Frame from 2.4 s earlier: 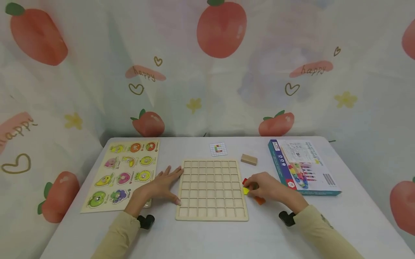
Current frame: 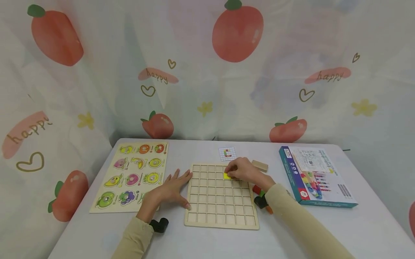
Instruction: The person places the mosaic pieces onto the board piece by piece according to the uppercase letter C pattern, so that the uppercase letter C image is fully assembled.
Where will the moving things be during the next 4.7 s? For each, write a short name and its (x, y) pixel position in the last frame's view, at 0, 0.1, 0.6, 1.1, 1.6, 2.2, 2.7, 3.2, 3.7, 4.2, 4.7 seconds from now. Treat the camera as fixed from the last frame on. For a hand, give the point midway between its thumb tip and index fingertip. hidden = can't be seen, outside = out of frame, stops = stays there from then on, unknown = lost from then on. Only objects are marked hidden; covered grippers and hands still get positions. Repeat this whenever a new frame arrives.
red square mosaic piece: (257, 189) (257, 189) (257, 189) (257, 189) (257, 189) (257, 191) (255, 186) (246, 181) (238, 179) (230, 177) (222, 177)
right hand: (233, 174) (234, 173) (246, 175) (261, 182) (261, 187) (261, 187) (259, 181) (252, 177) (245, 177) (237, 177) (231, 174)

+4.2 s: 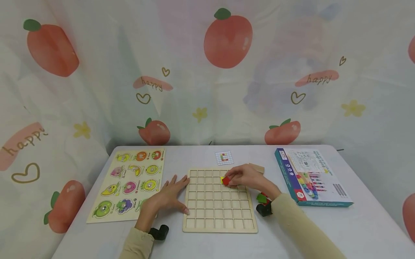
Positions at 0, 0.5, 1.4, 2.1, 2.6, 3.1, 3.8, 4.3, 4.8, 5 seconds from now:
red square mosaic piece: (226, 181) (219, 180) stops
right hand: (234, 180) (228, 178) (226, 179) (242, 178) (253, 184) (262, 191) (276, 193) (282, 196) (285, 200) (285, 200)

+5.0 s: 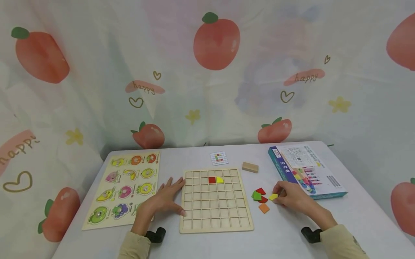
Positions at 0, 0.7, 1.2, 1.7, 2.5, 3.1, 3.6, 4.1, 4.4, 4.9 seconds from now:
yellow quarter-circle mosaic piece: (273, 196) (259, 188) (242, 184) (226, 180) (210, 177) (203, 181) stops
right hand: (279, 197) (263, 187) (248, 181) (234, 178) (217, 175) (211, 177) (211, 177) (215, 176) (223, 177) (239, 181)

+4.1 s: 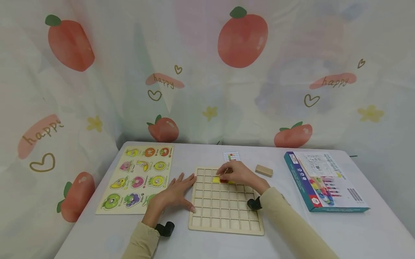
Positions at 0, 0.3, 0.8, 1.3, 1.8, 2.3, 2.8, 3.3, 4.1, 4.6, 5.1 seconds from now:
green square mosaic piece: (269, 201) (269, 201) (269, 201) (269, 201) (268, 200) (268, 195) (260, 191) (245, 187) (229, 185) (220, 186) (215, 186)
right hand: (227, 176) (235, 178) (251, 183) (265, 191) (273, 200) (273, 195) (265, 186) (253, 184) (238, 183) (229, 185) (225, 185)

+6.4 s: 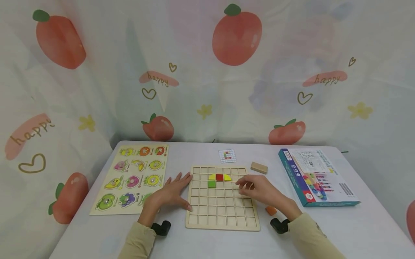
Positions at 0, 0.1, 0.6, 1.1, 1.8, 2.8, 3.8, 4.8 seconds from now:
green square mosaic piece: (263, 198) (263, 198) (263, 198) (264, 197) (259, 194) (233, 190) (214, 191) (212, 192)
right hand: (245, 188) (248, 189) (266, 195) (269, 197) (263, 190) (241, 188) (223, 190) (229, 192)

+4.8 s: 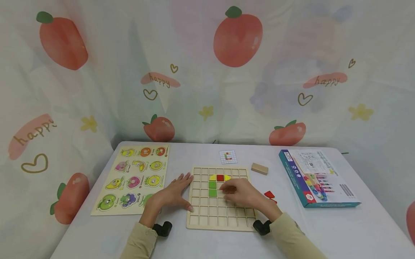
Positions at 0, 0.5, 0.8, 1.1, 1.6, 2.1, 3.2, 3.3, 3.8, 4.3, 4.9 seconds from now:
red quarter-circle mosaic piece: (270, 194) (270, 194) (270, 194) (270, 194) (268, 194) (267, 194) (241, 193) (238, 193) (226, 195) (215, 198) (213, 199)
right hand: (229, 193) (248, 194) (263, 194) (270, 192) (275, 192) (273, 192) (246, 192) (244, 192) (233, 194) (222, 196) (220, 199)

